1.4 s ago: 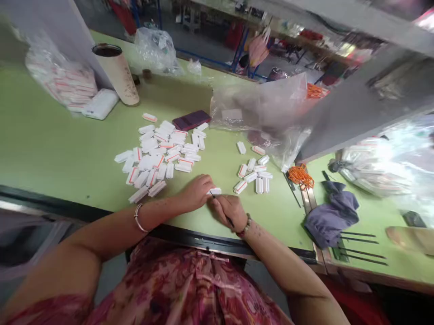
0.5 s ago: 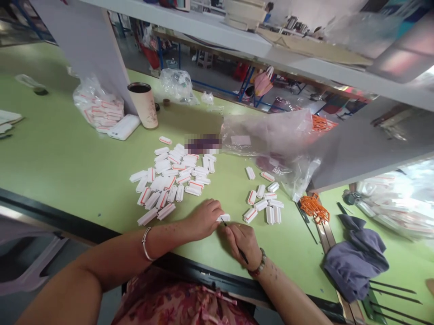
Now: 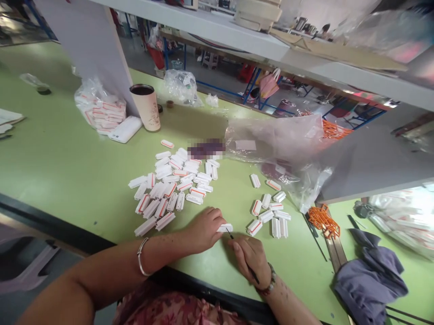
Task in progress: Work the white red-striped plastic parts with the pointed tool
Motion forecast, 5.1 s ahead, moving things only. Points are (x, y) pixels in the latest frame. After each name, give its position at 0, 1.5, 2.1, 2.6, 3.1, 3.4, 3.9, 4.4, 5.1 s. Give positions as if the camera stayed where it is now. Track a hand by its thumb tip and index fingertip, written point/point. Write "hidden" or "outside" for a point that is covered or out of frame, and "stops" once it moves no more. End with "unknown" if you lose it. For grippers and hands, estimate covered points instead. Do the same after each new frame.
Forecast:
black pointed tool: (245, 261) (267, 258) (329, 260) (359, 270) (280, 271) (257, 260) (261, 260) (264, 265) (256, 260)
white red-striped plastic part: (226, 228) (225, 226) (207, 208) (203, 206) (198, 204) stops
white red-striped plastic part: (255, 181) (255, 181) (255, 181) (251, 188) (228, 228) (228, 227) (234, 236) (231, 231) (229, 229)
left hand: (221, 231)/(224, 230) (226, 231)/(228, 228) (202, 213)/(209, 210) (254, 192)/(253, 191) (230, 233)/(228, 231) (229, 231)/(229, 226) (234, 226)/(236, 232) (232, 234)/(233, 232) (230, 230)/(232, 226)
right hand: (236, 245)/(229, 249) (256, 242)/(246, 238) (321, 235)/(311, 228) (351, 242)/(341, 234) (268, 254)/(260, 250) (249, 250)/(240, 248) (251, 250)/(242, 246) (254, 251)/(245, 250) (248, 248)/(241, 250)

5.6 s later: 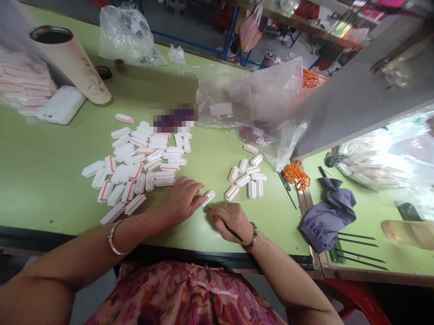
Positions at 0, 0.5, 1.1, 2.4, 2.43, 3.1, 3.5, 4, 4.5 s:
left hand: (206, 199)/(205, 191) (202, 200)/(206, 198) stops

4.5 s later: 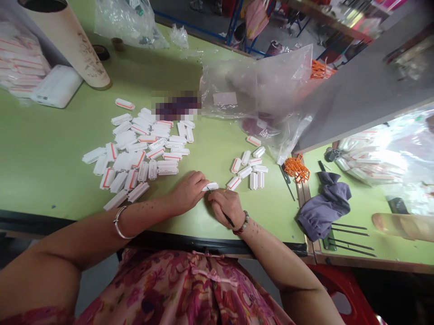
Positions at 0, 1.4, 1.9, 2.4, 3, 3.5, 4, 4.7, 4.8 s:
black pointed tool: (223, 210) (229, 210) (276, 216) (307, 203) (283, 205) (251, 218) (251, 194) (235, 210) (234, 211)
white red-striped plastic part: (211, 187) (210, 187) (187, 175) (185, 173) stops
white red-striped plastic part: (254, 141) (254, 141) (254, 141) (259, 141) (236, 157) (208, 192) (207, 187) stops
left hand: (206, 190)/(208, 190) (203, 189)/(206, 190) (178, 177)/(185, 174) (255, 149)/(257, 139) (233, 160)/(234, 158) (208, 195)/(206, 187) (207, 192)/(209, 187) stops
right hand: (213, 200)/(209, 205) (220, 198)/(215, 203) (267, 194)/(253, 199) (302, 184)/(289, 183) (275, 187)/(263, 189) (238, 196)/(228, 201) (242, 183)/(234, 180) (223, 200)/(216, 201) (222, 201)/(215, 201)

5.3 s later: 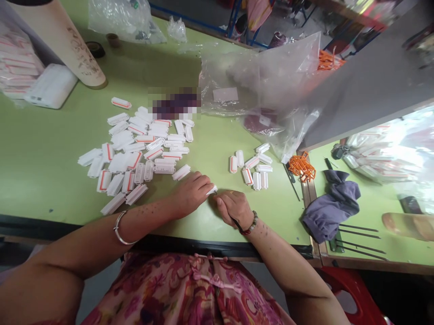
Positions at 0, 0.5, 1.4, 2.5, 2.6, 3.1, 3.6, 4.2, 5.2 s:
black pointed tool: (231, 214) (231, 215) (232, 216) (242, 213) (244, 214) (237, 215) (233, 212) (233, 213) (234, 215)
right hand: (219, 201)/(214, 204) (222, 204)/(213, 205) (218, 201)/(211, 203) (233, 202)/(221, 203) (235, 200)/(223, 203) (224, 202)/(218, 203) (223, 197)/(217, 200) (223, 198)/(216, 201) (225, 203)/(219, 204)

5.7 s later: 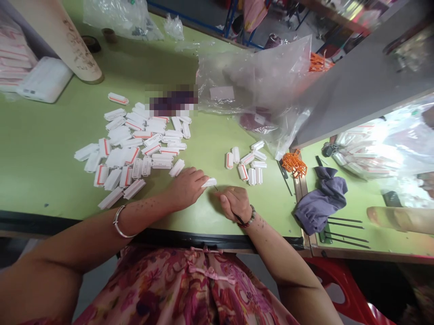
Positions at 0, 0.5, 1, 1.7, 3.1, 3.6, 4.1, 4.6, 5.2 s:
black pointed tool: (231, 209) (229, 207) (228, 208) (257, 196) (272, 169) (230, 186) (229, 199) (226, 200) (228, 210)
white red-striped plastic part: (210, 182) (210, 184) (209, 183) (201, 163) (192, 155) stops
white red-striped plastic part: (257, 145) (257, 145) (257, 145) (257, 145) (236, 162) (202, 188) (205, 185) (204, 186) (200, 185)
left hand: (205, 186)/(207, 183) (205, 187)/(207, 184) (206, 187)/(207, 182) (194, 171)/(199, 162) (234, 167)/(239, 160) (199, 188)/(203, 180) (207, 191)/(209, 181) (203, 190)/(206, 180) (198, 189)/(200, 186)
right hand: (221, 197)/(214, 198) (218, 193)/(212, 195) (217, 197)/(210, 198) (250, 179)/(239, 176) (271, 161)/(263, 156) (209, 192)/(202, 186) (217, 191)/(210, 183) (214, 194)/(208, 183) (213, 200)/(206, 201)

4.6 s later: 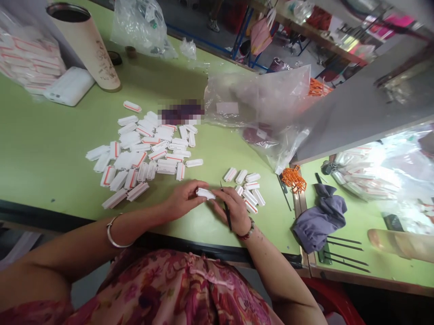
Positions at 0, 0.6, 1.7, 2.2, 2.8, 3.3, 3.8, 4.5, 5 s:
black pointed tool: (226, 209) (227, 219) (223, 221) (225, 222) (223, 218) (223, 219) (241, 216) (239, 210) (236, 214)
white red-striped plastic part: (205, 193) (201, 193) (203, 194) (203, 194) (202, 194) (202, 195) (197, 176) (173, 185) (173, 185)
white red-striped plastic part: (231, 174) (231, 174) (231, 174) (231, 174) (231, 174) (231, 174) (231, 174) (208, 191) (206, 196)
left hand: (204, 198)/(208, 188) (199, 197)/(201, 193) (200, 197)/(203, 194) (202, 196)/(204, 194) (202, 196)/(203, 197) (200, 197)/(204, 197) (192, 179)/(199, 172) (196, 190)/(204, 191) (202, 197)/(206, 193)
right hand: (214, 202)/(210, 191) (213, 208)/(207, 208) (213, 208)/(206, 209) (213, 208)/(206, 209) (210, 204)/(206, 208) (209, 205)/(205, 209) (235, 203)/(225, 204) (229, 196)/(218, 205) (223, 201)/(217, 196)

